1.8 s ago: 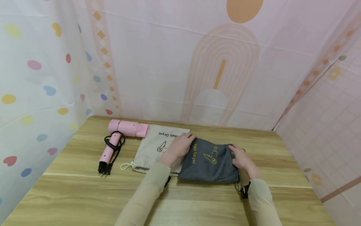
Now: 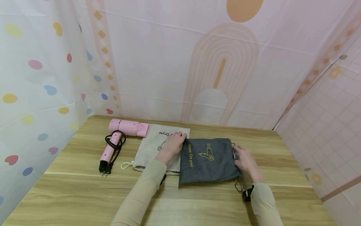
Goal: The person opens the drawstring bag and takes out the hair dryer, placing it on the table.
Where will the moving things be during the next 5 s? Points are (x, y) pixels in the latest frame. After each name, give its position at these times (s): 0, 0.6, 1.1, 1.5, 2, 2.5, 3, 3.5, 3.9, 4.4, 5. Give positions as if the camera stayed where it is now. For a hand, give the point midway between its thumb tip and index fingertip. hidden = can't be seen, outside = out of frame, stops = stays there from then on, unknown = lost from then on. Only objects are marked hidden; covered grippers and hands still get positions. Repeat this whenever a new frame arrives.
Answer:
dark gray drawstring bag: (208, 161) (208, 160) (209, 160) (209, 151) (210, 147) stops
left hand: (176, 139) (174, 140) (178, 141) (182, 147) (182, 151) (181, 154) (181, 154) (181, 154) (182, 155) (189, 159) (189, 154)
right hand: (225, 152) (225, 156) (225, 155) (226, 154) (226, 153) (226, 152) (230, 152) (235, 153) stops

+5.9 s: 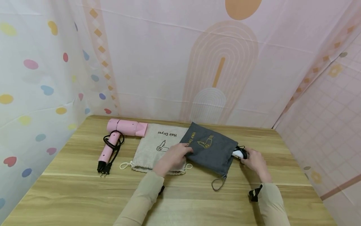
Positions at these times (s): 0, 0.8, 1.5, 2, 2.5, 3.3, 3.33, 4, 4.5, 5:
dark gray drawstring bag: (208, 149) (206, 150) (204, 153) (198, 163) (197, 163) (197, 163) (197, 163) (196, 163) (196, 163) (194, 161)
white hair dryer: (237, 153) (236, 154) (236, 156) (231, 157) (230, 157) (230, 157) (230, 157) (231, 156) stops
beige drawstring bag: (161, 148) (161, 148) (161, 148) (156, 154) stops
left hand: (180, 153) (176, 153) (180, 152) (183, 147) (184, 144) (182, 142) (182, 142) (180, 141) (179, 141) (175, 140)
right hand: (234, 154) (234, 154) (232, 155) (225, 157) (224, 157) (225, 157) (225, 157) (229, 157) (230, 157) (235, 157)

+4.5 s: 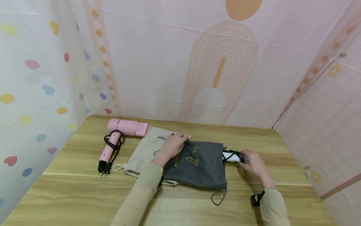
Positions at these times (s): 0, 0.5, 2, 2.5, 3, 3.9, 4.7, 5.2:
dark gray drawstring bag: (196, 163) (194, 161) (197, 160) (198, 160) (198, 160) (199, 157) stops
left hand: (179, 141) (175, 140) (175, 141) (173, 142) (167, 144) stops
right hand: (230, 157) (234, 157) (239, 158) (240, 158) (240, 158) (241, 159) (238, 158) (233, 159)

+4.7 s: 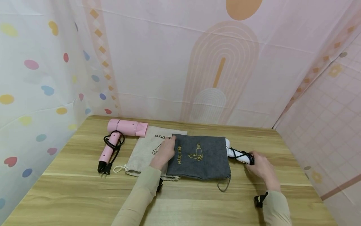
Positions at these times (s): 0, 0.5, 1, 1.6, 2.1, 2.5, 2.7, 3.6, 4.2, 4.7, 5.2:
dark gray drawstring bag: (199, 157) (200, 157) (200, 157) (200, 157) (199, 157) (198, 155) (196, 154) (204, 161) (210, 160) (213, 159) (213, 158)
white hair dryer: (235, 153) (233, 152) (236, 152) (237, 152) (237, 152) (243, 150) (246, 146) (249, 142) (249, 141) (252, 140) (252, 140)
left hand: (167, 142) (167, 143) (166, 143) (182, 154) (189, 171) (186, 168) (185, 168) (187, 165) (197, 170) stops
right hand: (238, 158) (233, 159) (239, 163) (241, 163) (242, 163) (249, 162) (251, 163) (251, 162) (248, 162) stops

